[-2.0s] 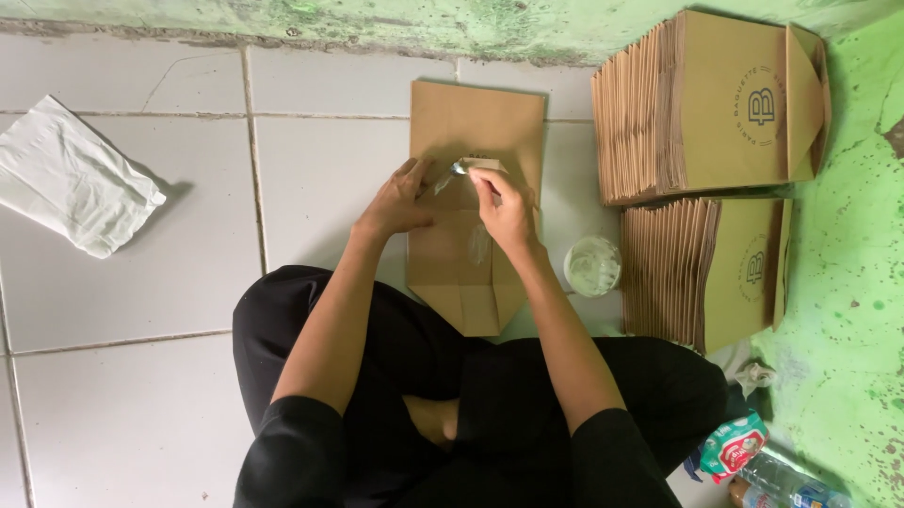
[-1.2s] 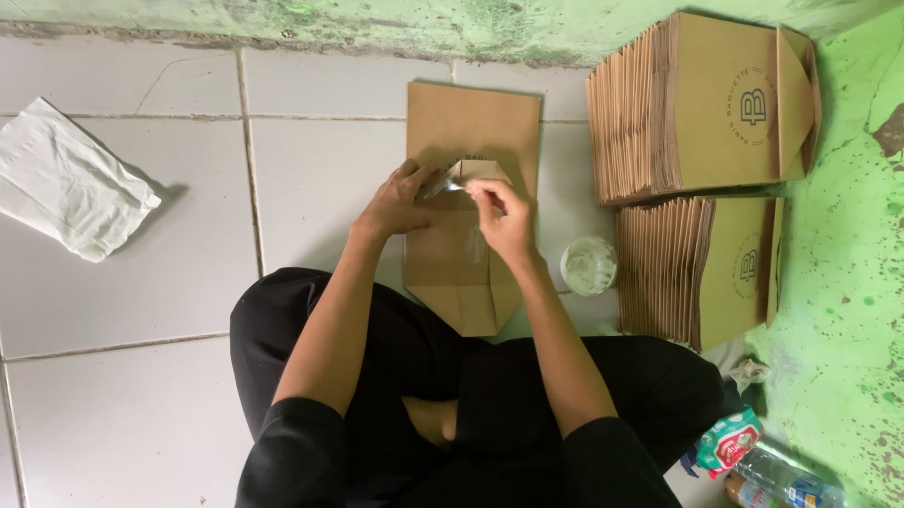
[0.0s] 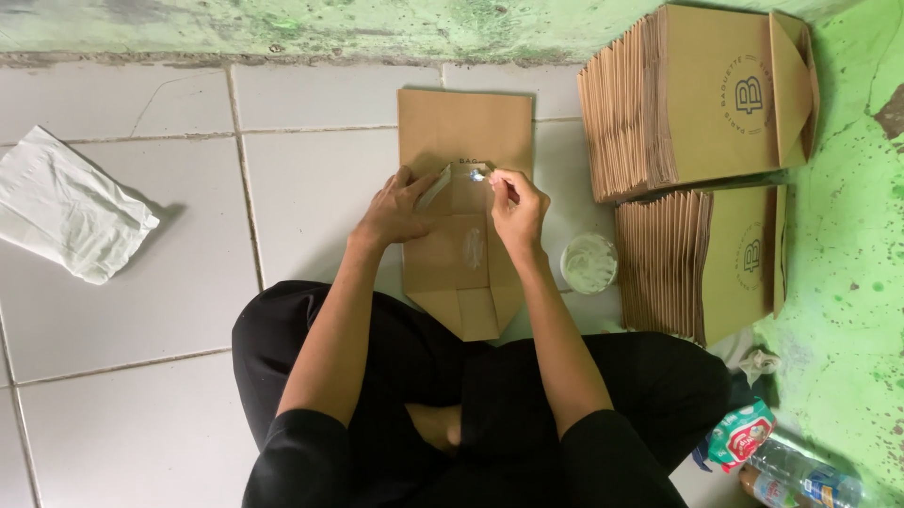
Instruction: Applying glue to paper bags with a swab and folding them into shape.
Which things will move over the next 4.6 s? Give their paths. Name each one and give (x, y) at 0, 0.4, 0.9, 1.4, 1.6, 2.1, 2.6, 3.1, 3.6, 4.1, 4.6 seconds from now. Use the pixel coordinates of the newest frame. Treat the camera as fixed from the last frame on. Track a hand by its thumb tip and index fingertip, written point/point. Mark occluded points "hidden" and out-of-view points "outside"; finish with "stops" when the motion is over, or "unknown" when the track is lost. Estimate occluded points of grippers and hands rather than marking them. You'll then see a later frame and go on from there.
small glue swab: (484, 176) (486, 177) (449, 200) (497, 171) (532, 187) (514, 180) (516, 184) (525, 194) (530, 201) (536, 198) (538, 195)
left hand: (426, 230)/(434, 181) (429, 232)/(437, 182) (427, 232)/(434, 182) (430, 232)/(434, 177) (431, 230)/(444, 174) (457, 247)/(491, 218) (460, 239)/(494, 216) (462, 234)/(493, 216) (465, 233)/(493, 218) (461, 235)/(492, 218) (483, 237)/(488, 221)
right hand: (499, 177)/(492, 175) (500, 176)/(493, 171) (462, 196)/(455, 196) (523, 170)/(519, 165) (557, 178)/(559, 175) (532, 167)/(534, 167) (535, 165)/(538, 165) (542, 174)/(544, 172) (544, 176)/(547, 181) (550, 171)/(559, 180) (555, 173)/(565, 178)

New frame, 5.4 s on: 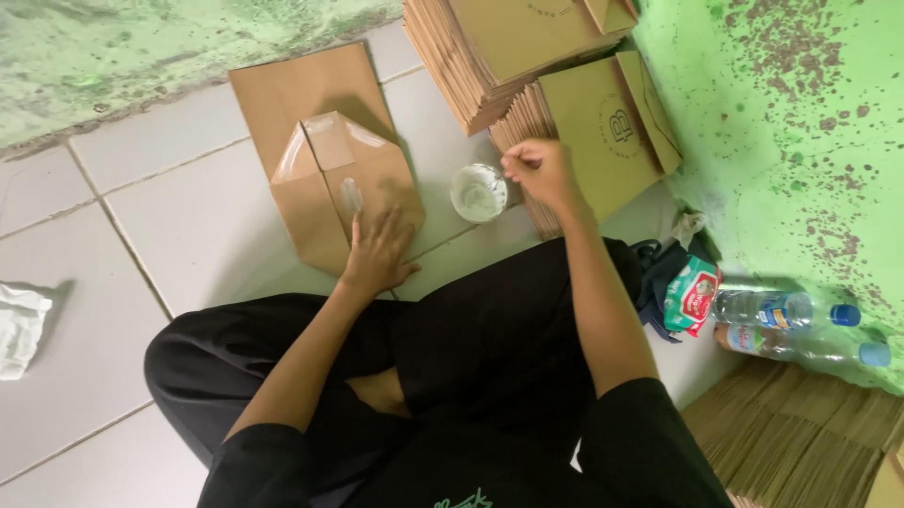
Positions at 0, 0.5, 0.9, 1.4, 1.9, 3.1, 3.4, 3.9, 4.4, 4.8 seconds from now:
small glue swab: (506, 171) (491, 179) (492, 187) (489, 188) (481, 189) (394, 239) (404, 224) (400, 223) (417, 198) (466, 184)
clear plastic glue cup: (479, 193) (484, 194) (483, 193) (479, 194) (449, 185) stops
left hand: (413, 269)/(408, 227) (494, 227)/(452, 158) (492, 220)/(460, 164) (488, 221)/(455, 160) (460, 239)/(437, 161) (391, 274)/(381, 238) (392, 276)/(384, 237) (390, 279)/(382, 237) (393, 276)/(385, 240) (404, 273)/(393, 237)
right hand: (505, 159)/(507, 158) (489, 170)/(489, 171) (489, 175)/(492, 180) (491, 174)/(490, 175) (490, 167)/(494, 160) (391, 230)/(389, 230) (404, 210)/(400, 211) (399, 211)/(397, 212) (430, 175)/(428, 173) (469, 172)/(465, 169)

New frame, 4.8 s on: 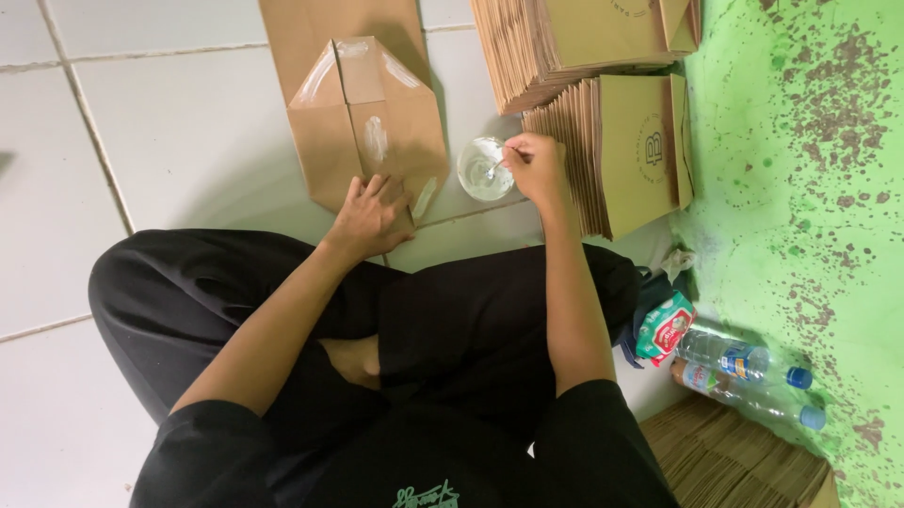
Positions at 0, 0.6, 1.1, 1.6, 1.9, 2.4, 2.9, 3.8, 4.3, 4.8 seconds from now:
small glue swab: (500, 164) (492, 171) (492, 160) (493, 161) (496, 158) (504, 151) (430, 170) (355, 213) (330, 198) (322, 193)
left hand: (409, 239)/(407, 198) (407, 239)/(407, 199) (407, 238)/(405, 200) (403, 237)/(405, 199) (401, 238)/(406, 199) (401, 239)/(406, 198) (315, 188)/(315, 154) (309, 186)/(313, 162) (315, 179)/(317, 163) (305, 173)/(316, 167)
right hand: (507, 152)/(503, 147) (495, 162)/(493, 155) (499, 149)/(494, 142) (498, 150)/(495, 147) (502, 149)/(498, 142) (510, 136)/(508, 131) (452, 145)/(451, 133) (355, 197)/(352, 199) (337, 187)/(330, 188) (331, 183)/(324, 179)

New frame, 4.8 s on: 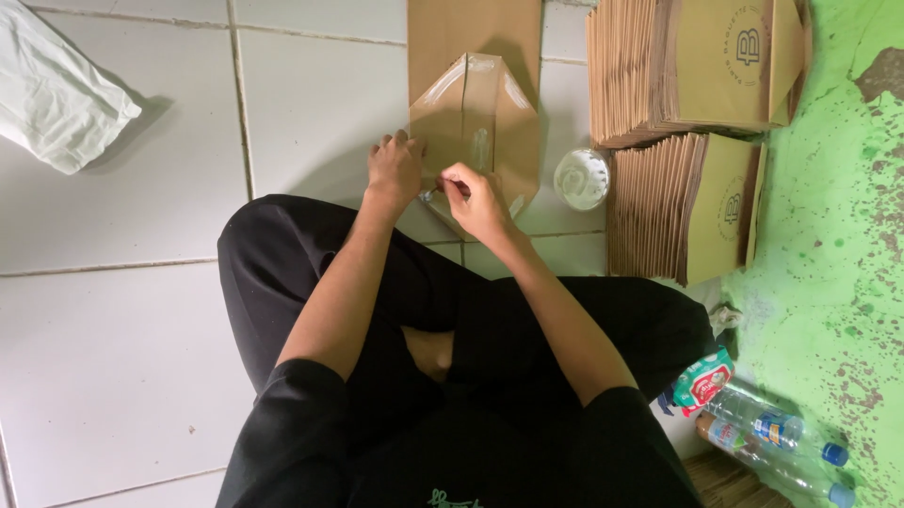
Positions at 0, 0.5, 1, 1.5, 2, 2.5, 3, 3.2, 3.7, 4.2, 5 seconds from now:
brown paper bag with logo: (473, 107) (477, 102) (509, 107) (509, 107) (509, 107) (503, 112) (494, 114) stops
small glue swab: (434, 190) (558, 181) (638, 180) (626, 186) (638, 187) (537, 221) (503, 231) (513, 230) (511, 232) (487, 222) (511, 230)
left hand: (406, 166)/(417, 163) (422, 174)/(423, 164) (563, 230)/(561, 177) (592, 222)/(587, 150) (560, 222)/(567, 165) (458, 235)/(463, 184) (449, 231)/(458, 187) (444, 228)/(455, 187) (436, 222)/(450, 188) (439, 212)/(455, 189) (436, 219)/(454, 187)
right hand: (444, 183)/(440, 178) (569, 172)/(566, 170) (630, 175)/(632, 169) (612, 179)/(608, 183) (654, 172)/(652, 167) (533, 208)/(529, 203) (500, 223)/(496, 222) (508, 221)/(504, 222) (508, 221)/(503, 221) (493, 211)/(489, 210) (508, 220)/(506, 223)

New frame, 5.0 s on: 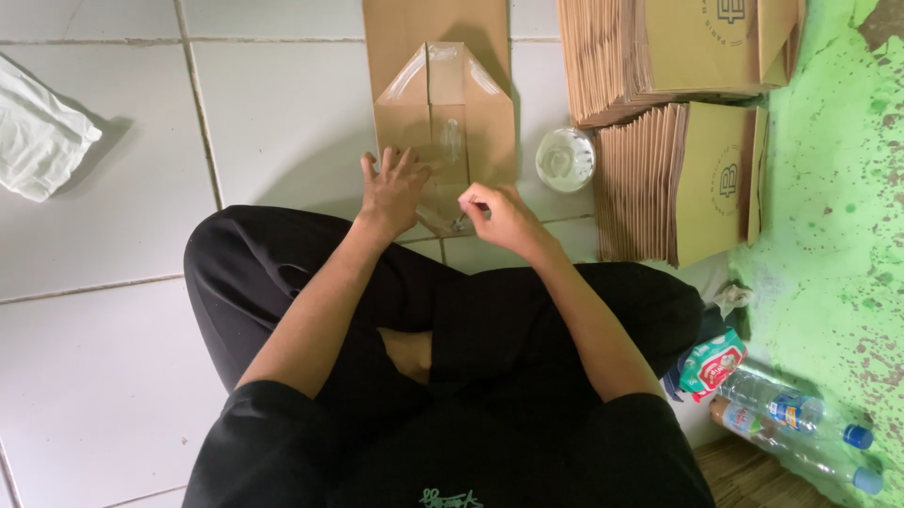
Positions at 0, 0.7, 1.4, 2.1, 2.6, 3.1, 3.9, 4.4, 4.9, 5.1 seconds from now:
small glue swab: (462, 216) (475, 211) (577, 162) stops
left hand: (405, 213)/(421, 179) (414, 215)/(425, 177) (415, 164)/(413, 130) (401, 144)/(396, 96) (393, 132)/(404, 126) (392, 135)/(400, 118) (414, 135)/(392, 99) (412, 153)/(403, 118) (427, 164)/(427, 133) (429, 213)/(436, 140)
right hand: (466, 206)/(464, 209) (487, 195)/(484, 194) (598, 159)/(595, 153) (508, 125)/(512, 64) (439, 132)/(414, 103) (454, 127)/(444, 96) (480, 115)/(477, 94) (438, 149)/(432, 145) (494, 138)/(474, 145) (492, 150)/(474, 150)

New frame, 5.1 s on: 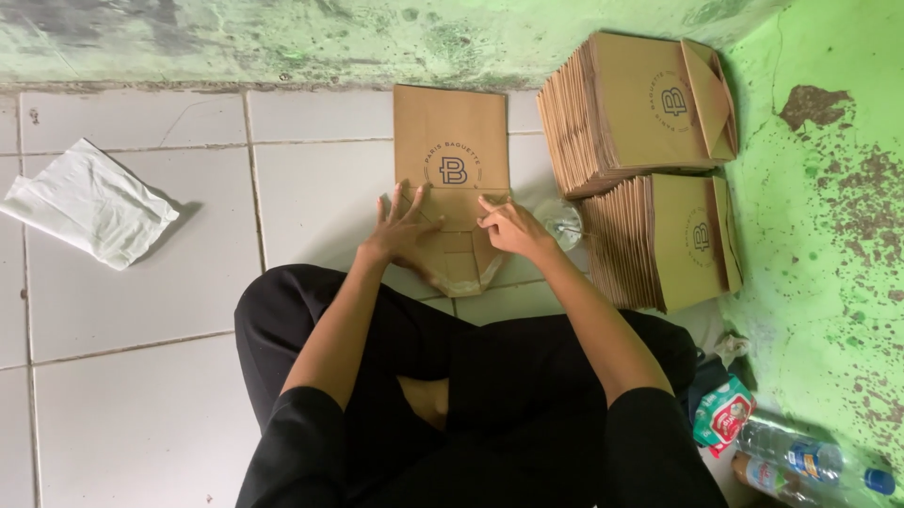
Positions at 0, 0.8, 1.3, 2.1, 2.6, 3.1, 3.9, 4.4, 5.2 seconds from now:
brown paper bag with logo: (452, 186) (453, 174) (450, 173) (447, 167) (450, 172) (455, 170) (466, 181) (468, 201) (619, 263)
left hand: (442, 282)/(446, 220) (420, 242)/(438, 221) (421, 258)/(442, 226) (428, 235)/(434, 214) (427, 244)/(433, 218) (432, 241)/(439, 217) (463, 262)/(489, 224) (470, 274)/(481, 243) (509, 227)/(500, 207)
right hand: (494, 226)/(479, 227) (471, 231)/(473, 197) (421, 255)/(438, 201) (441, 204)/(434, 192) (452, 244)/(461, 212) (519, 272)/(516, 249) (521, 267)/(521, 255) (509, 276)/(525, 246) (755, 259)/(790, 229)

